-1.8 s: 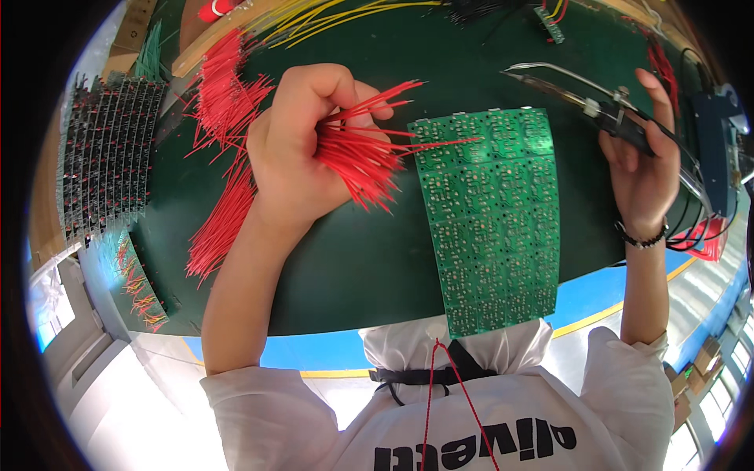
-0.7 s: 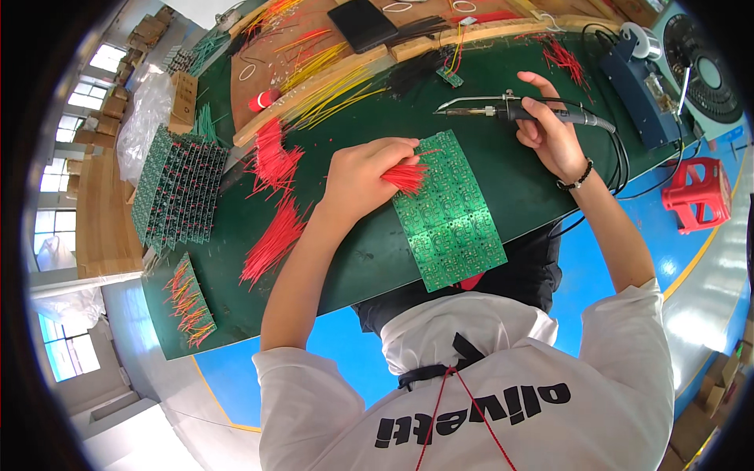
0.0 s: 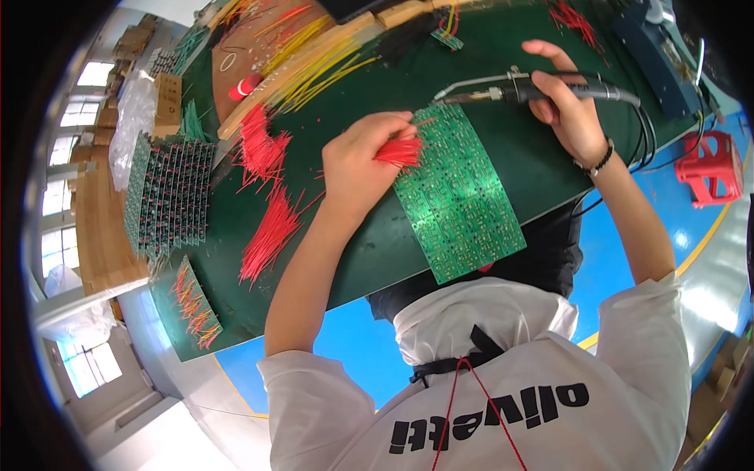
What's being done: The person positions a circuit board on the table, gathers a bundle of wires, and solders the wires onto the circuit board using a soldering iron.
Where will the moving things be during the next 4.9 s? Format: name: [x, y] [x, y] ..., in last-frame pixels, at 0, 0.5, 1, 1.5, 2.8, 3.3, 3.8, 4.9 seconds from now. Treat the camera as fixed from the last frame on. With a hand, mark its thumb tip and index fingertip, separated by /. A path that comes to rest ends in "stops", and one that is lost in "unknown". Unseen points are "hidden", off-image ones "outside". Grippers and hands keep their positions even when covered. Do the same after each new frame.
bundle of red wires: [392, 152] [404, 147] stops
right hand: [538, 74]/[524, 47] [547, 77]/[529, 47] [547, 79]/[525, 48] [548, 79]/[526, 48] stops

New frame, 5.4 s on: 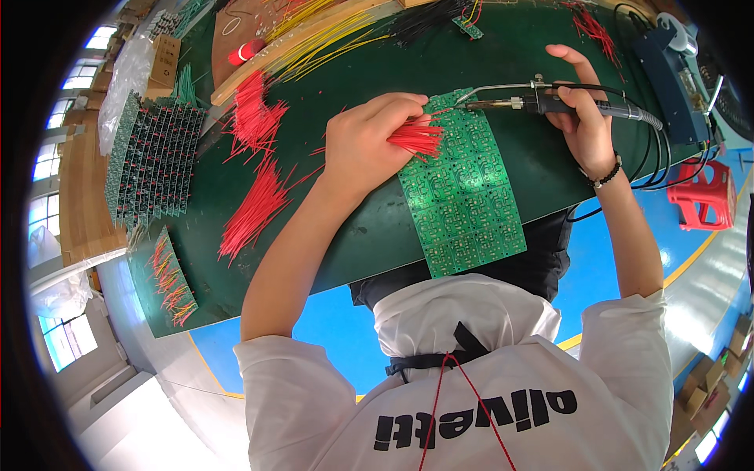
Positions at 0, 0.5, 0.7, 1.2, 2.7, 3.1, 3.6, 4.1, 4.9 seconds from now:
bundle of red wires: [406, 137] [406, 137] [407, 138] [391, 124] [413, 123] stops
left hand: [420, 119]/[416, 113] [420, 118]/[416, 113] [420, 119]/[416, 113] [408, 108]/[406, 97] [431, 110]/[416, 108] stops

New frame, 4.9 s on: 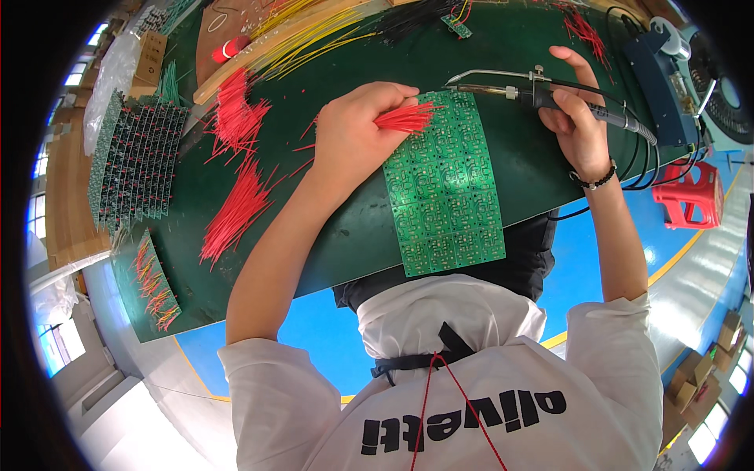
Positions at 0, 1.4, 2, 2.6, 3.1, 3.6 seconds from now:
soldering iron with solder feed tube: [536, 98] [554, 95] [542, 105] stops
right hand: [557, 90]/[548, 49] [577, 88]/[563, 48] [563, 92]/[548, 48] stops

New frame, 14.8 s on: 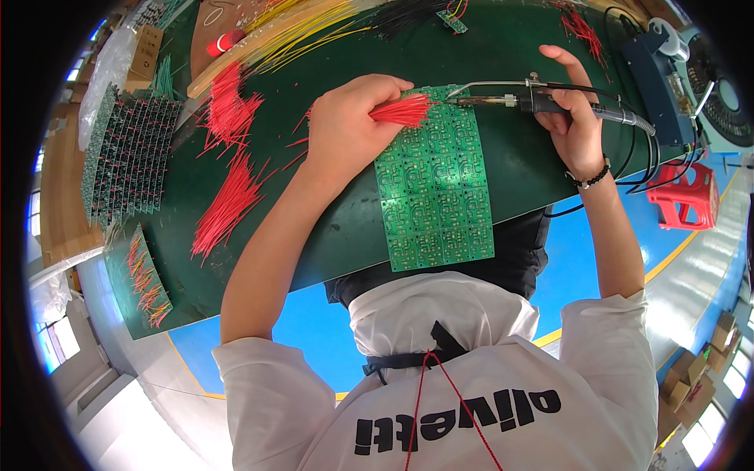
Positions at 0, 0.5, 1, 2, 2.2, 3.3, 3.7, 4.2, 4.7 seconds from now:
bundle of red wires: [392, 112] [393, 112] [393, 112] [395, 115] [394, 118] [377, 144] [386, 147] [400, 156] [392, 146]
soldering iron with solder feed tube: [535, 104] [535, 104] [536, 104] [561, 79] [577, 40] [545, 47] [552, 56] [575, 106] [565, 131]
left hand: [409, 105]/[384, 107] [409, 105]/[382, 109] [409, 105]/[383, 109] [405, 107]/[383, 108] [403, 109]/[383, 108] [413, 116]/[383, 116] [413, 118]/[397, 103] [413, 118]/[403, 106] [410, 113]/[397, 102]
right hand: [559, 91]/[538, 48] [560, 92]/[539, 48] [560, 92]/[538, 48] [593, 72]/[565, 24] [605, 38]/[578, 8] [573, 46]/[563, 39] [578, 71]/[565, 54] [603, 117]/[590, 105] [597, 125]/[589, 130]

